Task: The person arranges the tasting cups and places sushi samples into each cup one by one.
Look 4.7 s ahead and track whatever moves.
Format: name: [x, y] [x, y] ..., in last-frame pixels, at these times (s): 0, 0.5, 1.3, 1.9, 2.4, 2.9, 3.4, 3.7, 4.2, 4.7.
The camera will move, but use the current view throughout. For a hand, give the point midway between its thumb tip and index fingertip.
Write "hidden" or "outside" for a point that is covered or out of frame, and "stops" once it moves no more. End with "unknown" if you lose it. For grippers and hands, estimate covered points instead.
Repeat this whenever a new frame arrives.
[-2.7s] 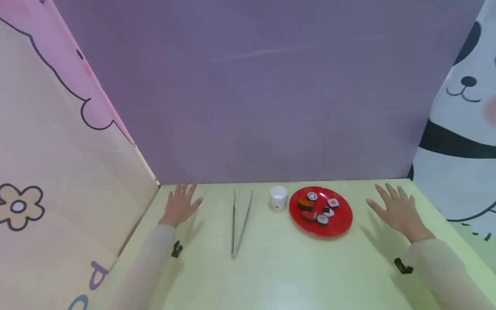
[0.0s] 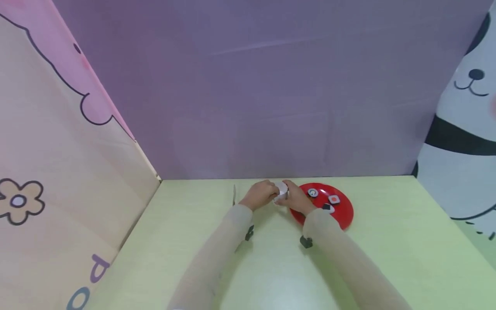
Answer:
small white paper cup: [281, 189] [281, 188] [269, 174] [263, 192] [265, 195] hidden hidden hidden hidden hidden
small white paper cup: hidden hidden [282, 191] [282, 191] [282, 191] [282, 191] [284, 192] [285, 191] [280, 183] [268, 187]
left hand: [279, 196] [280, 193] [269, 180] [262, 192] [265, 198] [278, 195] [281, 196] [281, 196] [277, 186] [268, 191]

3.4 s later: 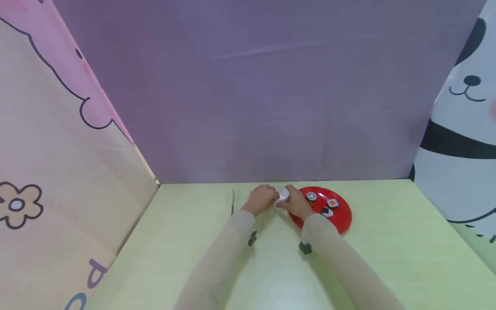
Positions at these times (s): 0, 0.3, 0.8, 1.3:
small white paper cup: [282, 195] [282, 194] [277, 186] [265, 190]
left hand: [278, 199] [279, 199] [275, 190] [265, 195]

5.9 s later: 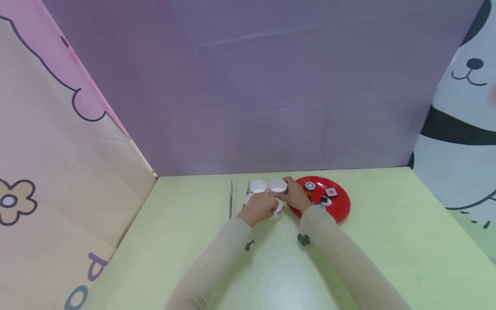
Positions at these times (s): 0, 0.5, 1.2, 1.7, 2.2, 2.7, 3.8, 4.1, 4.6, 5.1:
small white paper cup: [278, 187] [278, 187] [278, 187] [281, 187] [281, 187] [280, 185] [265, 190] [260, 203] [256, 218] [255, 222]
left hand: [273, 211] [275, 210] [276, 193] [276, 192] [276, 192] [275, 189] [265, 193] [265, 200] [261, 216] [260, 223]

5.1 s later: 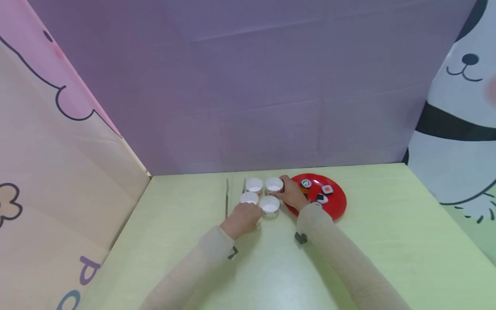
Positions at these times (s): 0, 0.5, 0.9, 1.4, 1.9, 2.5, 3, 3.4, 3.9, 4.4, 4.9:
small white paper cup: [274, 185] [274, 185] [274, 185] [274, 185] [278, 185] [278, 186] [278, 185] [277, 184] [274, 179] [274, 191] [275, 210]
left hand: [257, 221] [257, 220] [265, 207] [270, 192] [276, 191] [275, 191] [275, 190] [273, 190] [271, 182] [271, 195] [271, 215]

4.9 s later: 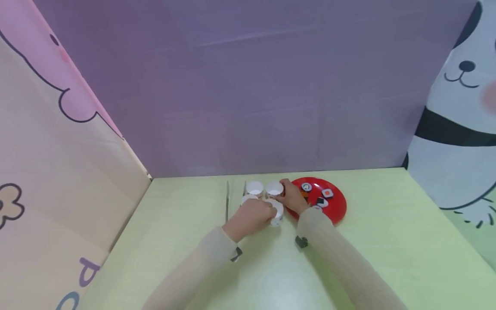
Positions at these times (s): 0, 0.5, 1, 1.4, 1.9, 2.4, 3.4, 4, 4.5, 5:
metal tongs: [233, 214] [233, 214] [233, 214] [233, 214] [233, 214] [233, 214] [233, 214] [233, 213] [230, 211] [222, 205]
small white paper cup: [275, 213] [273, 229] stops
left hand: [271, 217] [271, 232] [269, 231] [271, 232] [253, 210] [235, 211] [232, 227] [235, 228] [227, 227] [217, 224]
right hand: [278, 190] [277, 191] [276, 191] [276, 188] [294, 183] [326, 188] [344, 200] stops

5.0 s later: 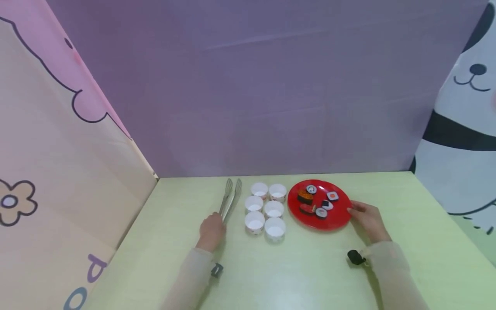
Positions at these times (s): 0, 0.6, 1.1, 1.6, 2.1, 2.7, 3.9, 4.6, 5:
metal tongs: [227, 206] [236, 194] [259, 194] [273, 201] [283, 203] stops
left hand: [222, 225] [231, 211] [250, 209] [265, 210] [274, 209] stops

